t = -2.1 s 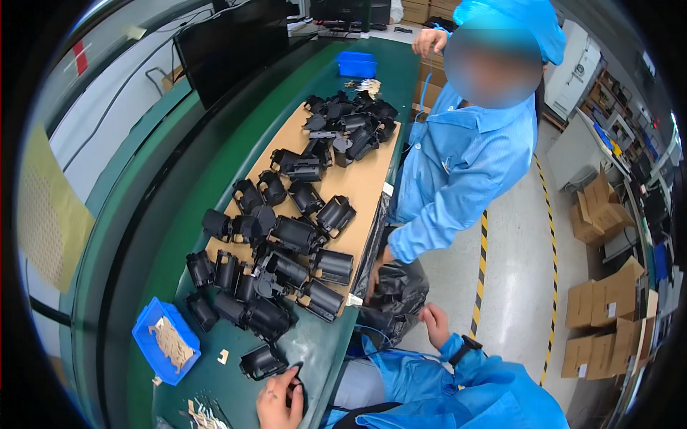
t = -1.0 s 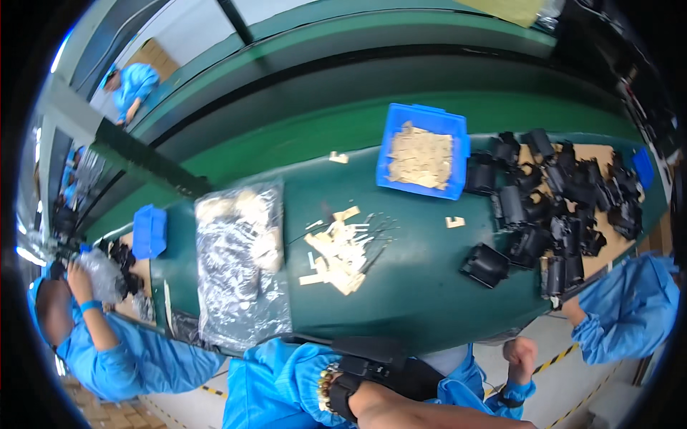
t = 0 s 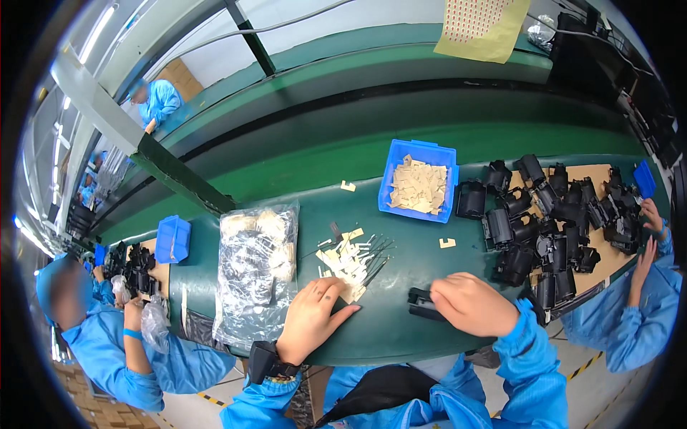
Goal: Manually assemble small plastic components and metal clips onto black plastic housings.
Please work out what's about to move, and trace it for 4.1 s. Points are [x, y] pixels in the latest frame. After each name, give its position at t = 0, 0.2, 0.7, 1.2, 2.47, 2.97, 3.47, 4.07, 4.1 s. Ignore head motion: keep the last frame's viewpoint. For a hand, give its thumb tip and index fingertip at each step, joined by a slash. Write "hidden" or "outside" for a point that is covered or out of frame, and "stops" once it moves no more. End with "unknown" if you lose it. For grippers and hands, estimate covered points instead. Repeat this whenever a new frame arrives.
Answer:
black plastic housing: [428, 305] [415, 287] [407, 280] [405, 271] [400, 277] stops
flexible adhesive strip with thin wire: hidden hidden hidden hidden [408, 242] [393, 243] [385, 261] [382, 271] [382, 271]
left hand: [354, 308]/[344, 290] [357, 296]/[347, 281] [351, 291]/[345, 288] [358, 288]/[349, 286] [399, 241]/[404, 234] [398, 265]/[389, 231] [379, 258]/[378, 254] [385, 267]/[386, 260] [385, 266]/[386, 259]
right hand: [439, 296]/[442, 295] [415, 272]/[421, 274] [405, 259]/[409, 258] [406, 250]/[412, 250] [411, 246]/[414, 234] [404, 245]/[405, 238] [402, 264]/[401, 256] [396, 269]/[393, 257] [397, 268]/[393, 257]

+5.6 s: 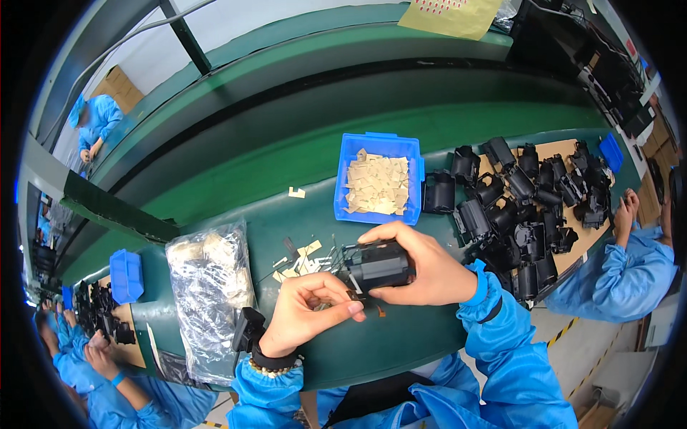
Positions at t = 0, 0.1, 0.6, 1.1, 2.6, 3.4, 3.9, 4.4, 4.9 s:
black plastic housing: [379, 265] [378, 268] [379, 275] [353, 244] stops
flexible adhesive strip with thin wire: [365, 300] [366, 297] [363, 286] [347, 270] [345, 265] [345, 265] [344, 263] [345, 260] [342, 254]
left hand: [356, 305]/[349, 305] [359, 303]/[352, 305] [360, 297]/[353, 261] [342, 275]/[335, 242] [352, 282]/[343, 248] [352, 279]/[344, 248] [351, 277]/[345, 247] [352, 278]/[346, 248] [344, 271]/[341, 241]
right hand: [378, 293]/[366, 242] [379, 294]/[365, 244] [383, 301]/[363, 254] [361, 278]/[368, 258] [368, 269]/[378, 266] [369, 268]/[378, 265] [368, 264]/[378, 263] [367, 260]/[392, 254] [360, 257]/[375, 215]

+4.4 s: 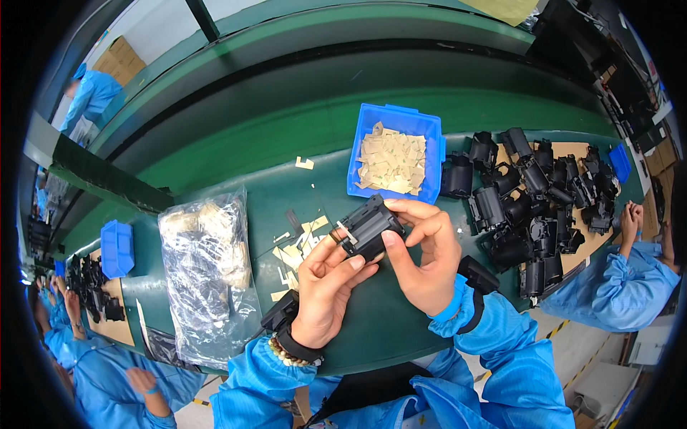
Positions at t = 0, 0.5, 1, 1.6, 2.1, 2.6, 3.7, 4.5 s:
black plastic housing: [368, 227] [363, 224] [343, 225] [339, 231] [351, 207] [397, 155] [360, 214] [358, 232]
flexible adhesive strip with thin wire: [353, 240] [345, 232] [338, 238] [334, 245] [341, 223] [390, 153] [353, 207] [344, 232]
left hand: [359, 260]/[353, 226] [352, 252]/[348, 219] [335, 247]/[334, 233] [341, 250]/[329, 236] [339, 226]/[341, 225] [347, 160]/[347, 144] [335, 218]/[311, 202] [339, 240]/[338, 203]
right hand: [377, 242]/[406, 236] [371, 238]/[391, 192] [363, 258]/[374, 201] [359, 264]/[375, 205] [375, 242]/[399, 188] [431, 179]/[469, 141] [377, 244]/[392, 188] [372, 258]/[378, 206]

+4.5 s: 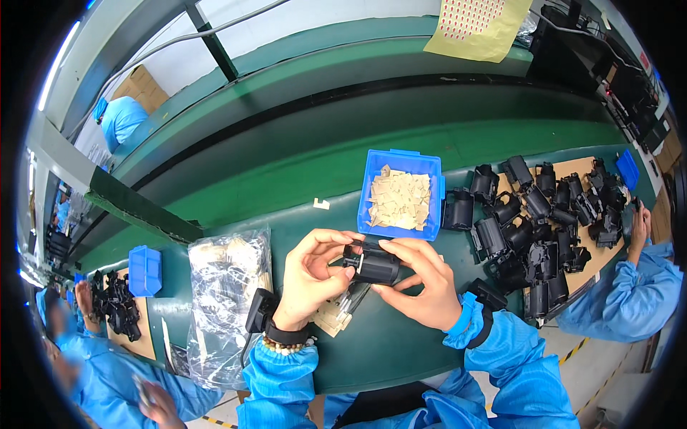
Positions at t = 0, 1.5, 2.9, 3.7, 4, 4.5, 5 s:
black plastic housing: [372, 264] [387, 262] [269, 165] stops
flexible adhesive strip with thin wire: [360, 264] [381, 264] [259, 164] stops
flexible adhesive strip with thin wire: hidden hidden hidden [382, 283] [388, 274] [371, 283] [366, 307]
left hand: [351, 272]/[349, 240] [379, 278]/[377, 243] [322, 295]/[318, 286] [350, 284]/[358, 269] [372, 268]/[375, 263] [371, 277]/[371, 273] [372, 297]/[371, 296]
right hand: [381, 287]/[384, 241] [385, 278]/[386, 245] [394, 273]/[390, 263] [393, 268]/[388, 259] [400, 264]/[381, 256] [385, 289]/[382, 271] [380, 305]/[376, 291]

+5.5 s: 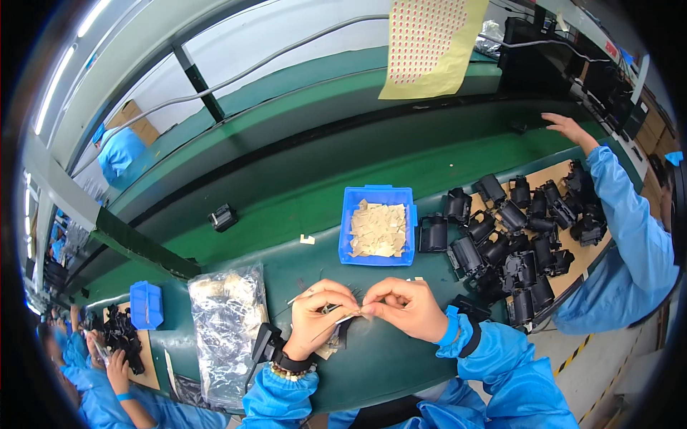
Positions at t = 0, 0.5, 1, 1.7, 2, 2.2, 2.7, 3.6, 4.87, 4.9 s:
black plastic housing: [432, 234] [432, 234] [437, 233] [363, 279] [366, 284] [365, 287] [343, 270] [363, 278] stops
flexible adhesive strip with thin wire: [353, 315] [347, 287] [346, 284] [359, 311] [355, 310] [358, 313] [341, 303] [355, 295] stops
left hand: [358, 309]/[355, 304] [343, 285]/[341, 280] [342, 284]/[341, 282] [353, 312]/[348, 312] [351, 310]/[342, 310] [352, 311]/[345, 295] [339, 305]/[332, 271] [361, 306]/[355, 282] stops
right hand: [367, 312]/[366, 305] [403, 248]/[409, 234] [441, 250]/[440, 241] [395, 274]/[377, 272] [401, 273]/[380, 274] [398, 277]/[379, 278] [371, 319]/[376, 274] [373, 296]/[377, 293] stops

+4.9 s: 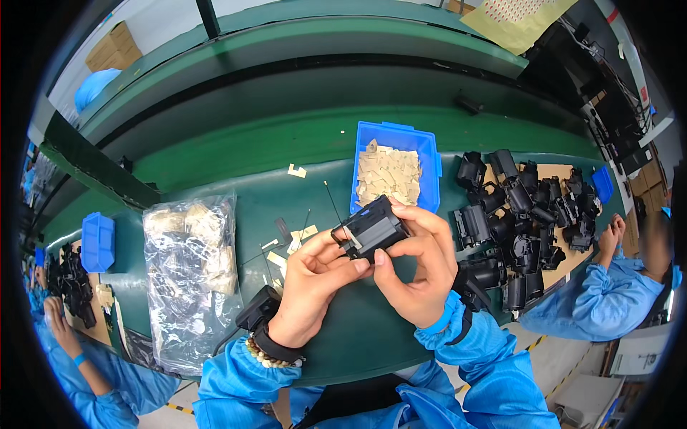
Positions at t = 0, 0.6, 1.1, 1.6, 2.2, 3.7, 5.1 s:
black plastic housing: [371, 228] [371, 229] [371, 229] [369, 230] [367, 230] [360, 206] [328, 203]
flexible adhesive strip with thin wire: [356, 245] [356, 245] [356, 245] [355, 245] [352, 241] [341, 200] [303, 197]
left hand: [363, 261]/[359, 231] [362, 261]/[358, 232] [361, 261]/[358, 232] [360, 263]/[358, 233] [358, 260]/[357, 230] [339, 225]/[348, 199] [306, 221]/[308, 206]
right hand: [378, 252]/[391, 251] [378, 252]/[390, 251] [379, 251]/[390, 250] [379, 249]/[389, 248] [383, 244]/[393, 241] [438, 178]/[431, 173] [303, 405]/[297, 401]

